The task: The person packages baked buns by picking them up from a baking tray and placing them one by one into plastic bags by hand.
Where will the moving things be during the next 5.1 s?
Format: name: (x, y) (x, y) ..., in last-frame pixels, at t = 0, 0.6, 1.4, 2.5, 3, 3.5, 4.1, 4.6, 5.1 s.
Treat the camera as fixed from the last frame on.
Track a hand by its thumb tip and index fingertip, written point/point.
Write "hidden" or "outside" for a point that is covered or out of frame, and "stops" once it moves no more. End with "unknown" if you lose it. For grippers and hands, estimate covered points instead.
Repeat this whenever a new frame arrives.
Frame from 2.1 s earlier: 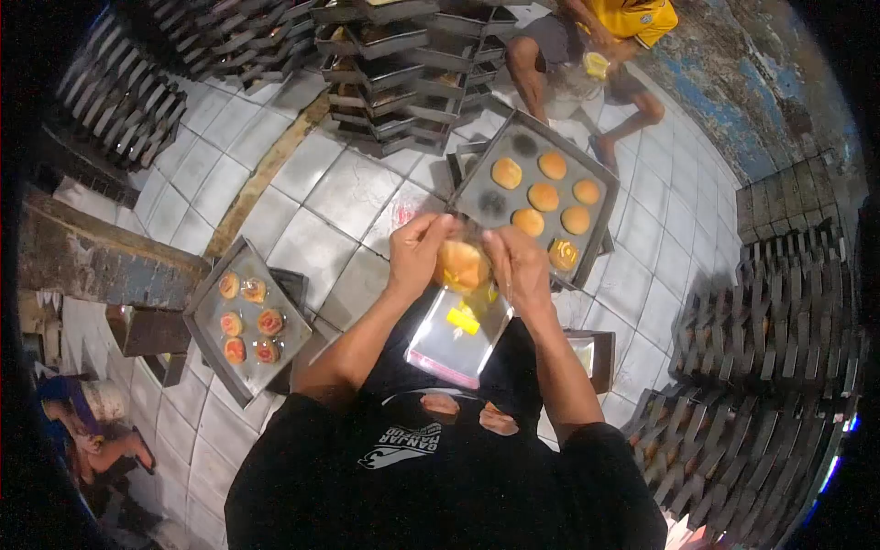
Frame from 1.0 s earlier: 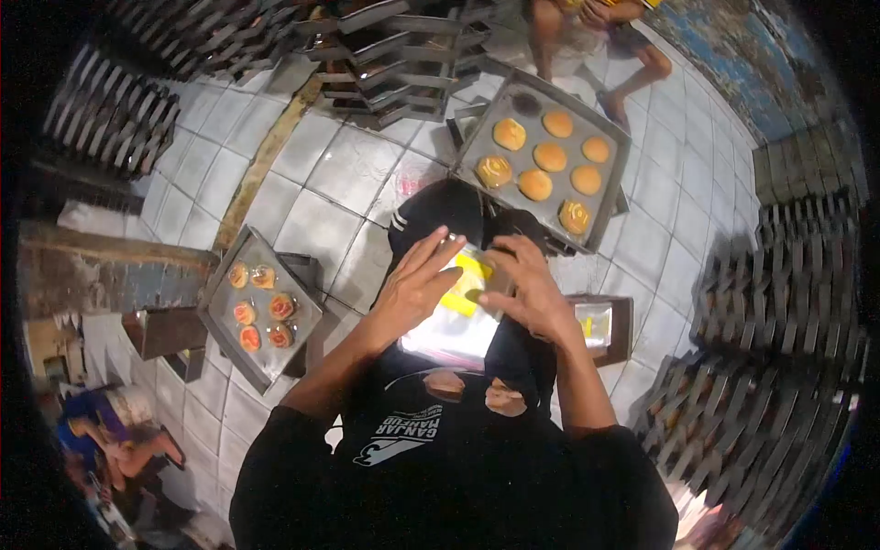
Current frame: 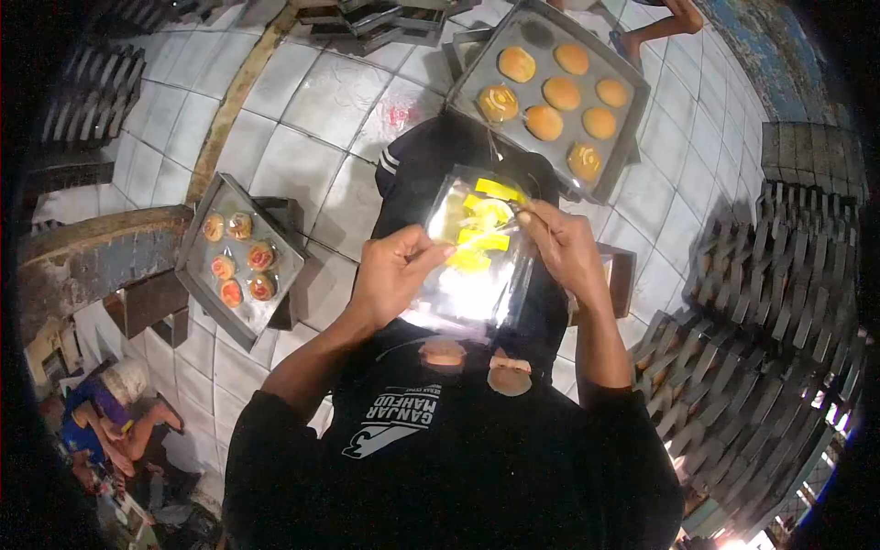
round golden bun: (517, 63) (517, 63) (516, 74) (453, 153) (443, 100) (429, 191) (458, 173) (512, 130) (422, 83)
clear bag with yellow label: (485, 224) (453, 123) (454, 137) (421, 111) (443, 106) (431, 181) (460, 165) (510, 128) (422, 83)
left hand: (446, 251)/(432, 263) (450, 163)/(456, 176) (447, 145)/(458, 147) (423, 144)/(450, 128) (389, 89)/(463, 82) (396, 131)/(450, 133) (394, 108)/(408, 126) (413, 124)/(429, 122) (380, 69)/(412, 55)
right hand: (533, 218)/(530, 209) (584, 178)/(587, 159) (520, 61)/(525, 66) (442, 216)/(442, 162) (460, 209)/(455, 190) (479, 210)/(489, 189) (521, 107)/(519, 141) (539, 178)/(531, 180) (535, 218)/(543, 199)

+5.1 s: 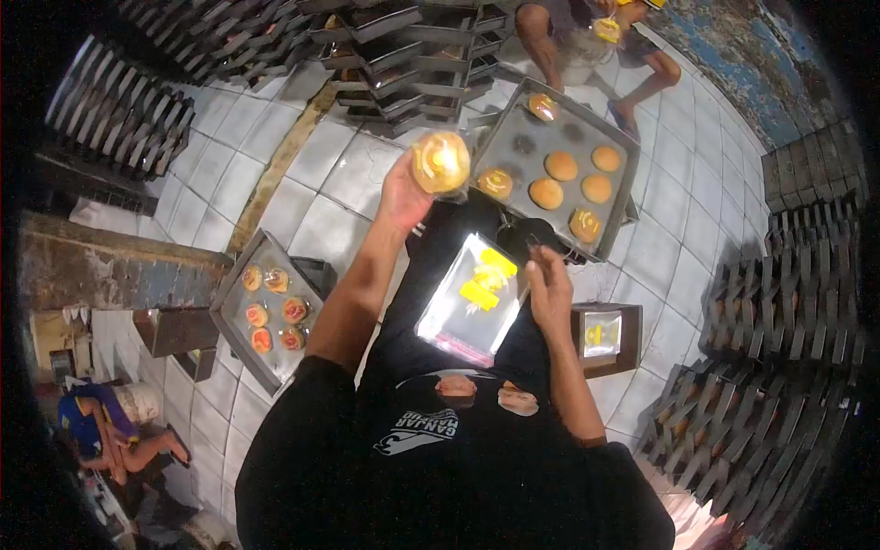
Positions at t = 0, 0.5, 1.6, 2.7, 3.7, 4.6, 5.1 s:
round golden bun: (440, 161) (396, 183) (278, 365) stops
clear bag with yellow label: (440, 161) (396, 183) (278, 365) stops
round golden bun: (546, 194) (546, 194) (546, 194) (531, 202) (469, 203) (465, 193) (478, 236)
clear bag with yellow label: hidden hidden (505, 286) (443, 200) (461, 189) (465, 197) (479, 235)
left hand: (409, 148)/(432, 138) (374, 177)/(395, 172) (470, 294)/(480, 265) (456, 196)/(467, 202) (469, 212)/(494, 208) (423, 179)/(465, 176) (450, 199)/(473, 200)
right hand: (531, 264)/(538, 249) (522, 267)/(524, 254) (569, 286)/(574, 262) (531, 195)/(537, 194) (488, 245)/(486, 213) (456, 272)/(469, 273) (508, 218)/(511, 210)

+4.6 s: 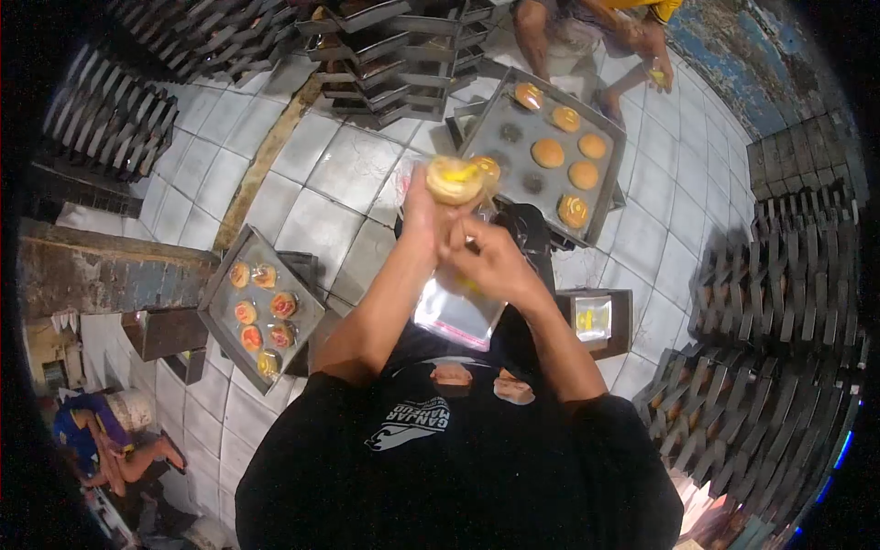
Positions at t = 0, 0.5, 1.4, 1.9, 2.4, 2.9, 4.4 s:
round golden bun: (454, 180) (469, 222) (514, 181) (527, 180) stops
clear bag with yellow label: (454, 184) (469, 222) (511, 179) (527, 180) stops
round golden bun: (583, 175) (583, 175) (583, 175) (583, 175) (583, 175) (581, 176) (453, 168)
clear bag with yellow label: hidden hidden hidden (480, 272) (488, 257) (450, 175) (456, 164)
left hand: (414, 163)/(456, 161) (443, 181)/(466, 183) (458, 190)/(459, 170) (455, 257)/(464, 242) (464, 272)/(469, 266) (448, 184)/(453, 190) (430, 155)/(458, 149)
right hand: (452, 254)/(465, 254) (501, 200)/(504, 192) (537, 212)/(531, 221) (520, 286)/(533, 243) (551, 233)/(547, 215) (578, 165)/(592, 178) (477, 196)/(469, 174)

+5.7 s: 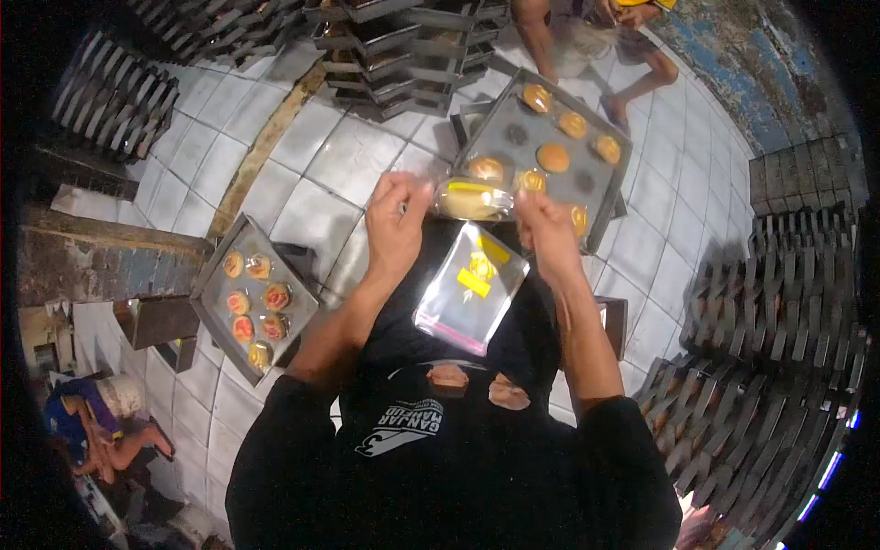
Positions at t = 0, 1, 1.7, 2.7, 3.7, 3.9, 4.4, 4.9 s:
round golden bun: (473, 202) (600, 188) stops
clear bag with yellow label: (473, 199) (600, 188) stops
clear bag with yellow label: hidden (482, 280) (441, 181) (445, 194) (432, 200) (450, 205) (447, 191) (442, 193)
left hand: (422, 192)/(422, 200) (457, 265)/(465, 251) (443, 202)/(455, 210) (429, 206)/(440, 219) (412, 210)/(417, 222) (427, 214)/(432, 225) (425, 203)/(434, 212) (426, 207)/(439, 215)
right hand: (517, 195)/(512, 215) (521, 294)/(541, 257) (571, 257)/(574, 251) (494, 266)/(488, 256) (508, 234)/(515, 217) (510, 238)/(520, 221) (521, 216)/(521, 204) (523, 320)/(517, 327)

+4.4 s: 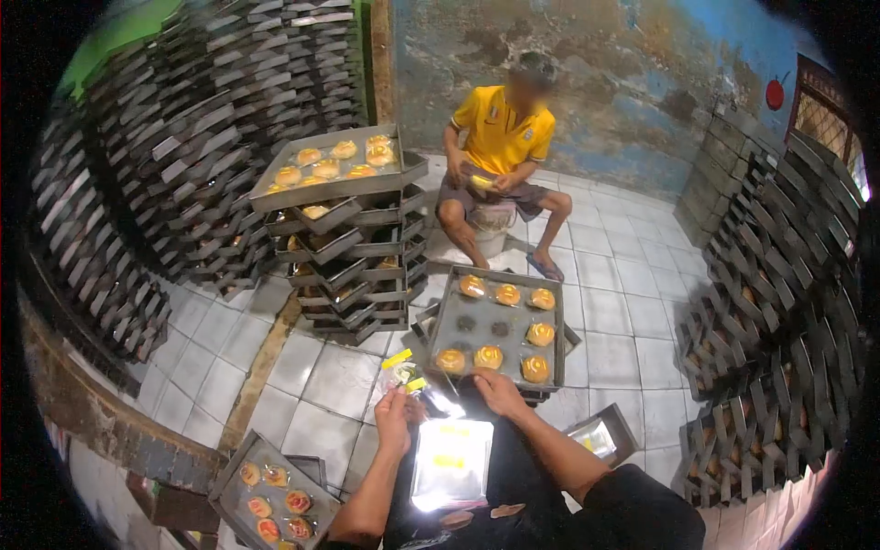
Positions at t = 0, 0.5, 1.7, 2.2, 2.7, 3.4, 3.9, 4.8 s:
clear bag with yellow label: (415, 378) (407, 380) (400, 388) (412, 368) (447, 376) (431, 369) (441, 408) (443, 403)
round golden bun: hidden hidden (479, 396) (508, 378) (461, 393) (431, 366) (441, 407) (444, 404)
left hand: (402, 390)/(411, 395) (403, 392)/(414, 396) (406, 379)/(412, 382) (410, 367)/(416, 370) (439, 372)/(461, 373) (400, 363)/(436, 355) (403, 382)/(432, 379) (406, 399)/(413, 405)
right hand: (476, 379)/(475, 371) (528, 463)/(527, 472) (480, 382)/(489, 374) (510, 379)/(509, 359) (472, 413)/(470, 391) (446, 410)/(443, 400) (454, 414)/(455, 397) (463, 400)/(460, 412)

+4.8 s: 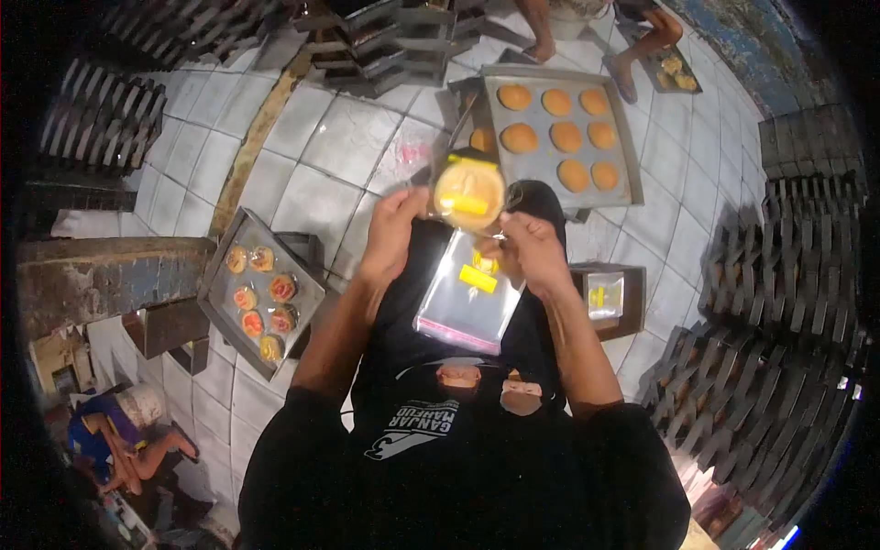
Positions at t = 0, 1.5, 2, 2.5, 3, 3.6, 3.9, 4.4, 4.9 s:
clear bag with yellow label: (467, 192) (524, 173) stops
round golden bun: (467, 192) (524, 173) stops
round golden bun: (573, 175) (573, 175) (573, 175) (588, 165) (506, 201) (478, 147) (450, 145) (479, 197) (461, 197)
clear bag with yellow label: hidden (521, 250) (469, 136) (457, 115) (475, 150) (477, 147) (450, 147) (480, 200) (461, 197)
left hand: (422, 189)/(431, 198) (483, 265)/(485, 249) (457, 162)/(467, 167) (444, 142)/(457, 145) (473, 158)/(504, 159) (444, 134)/(478, 130) (397, 124)/(450, 120) (449, 149)/(472, 156) (421, 191)/(426, 207)
right hand: (505, 211)/(495, 228) (589, 218)/(570, 206) (567, 168)/(576, 163) (590, 170)/(584, 156) (507, 238)/(513, 202) (490, 213)/(486, 188) (484, 372)/(495, 358) (514, 169)/(515, 173) (504, 212)/(507, 239)

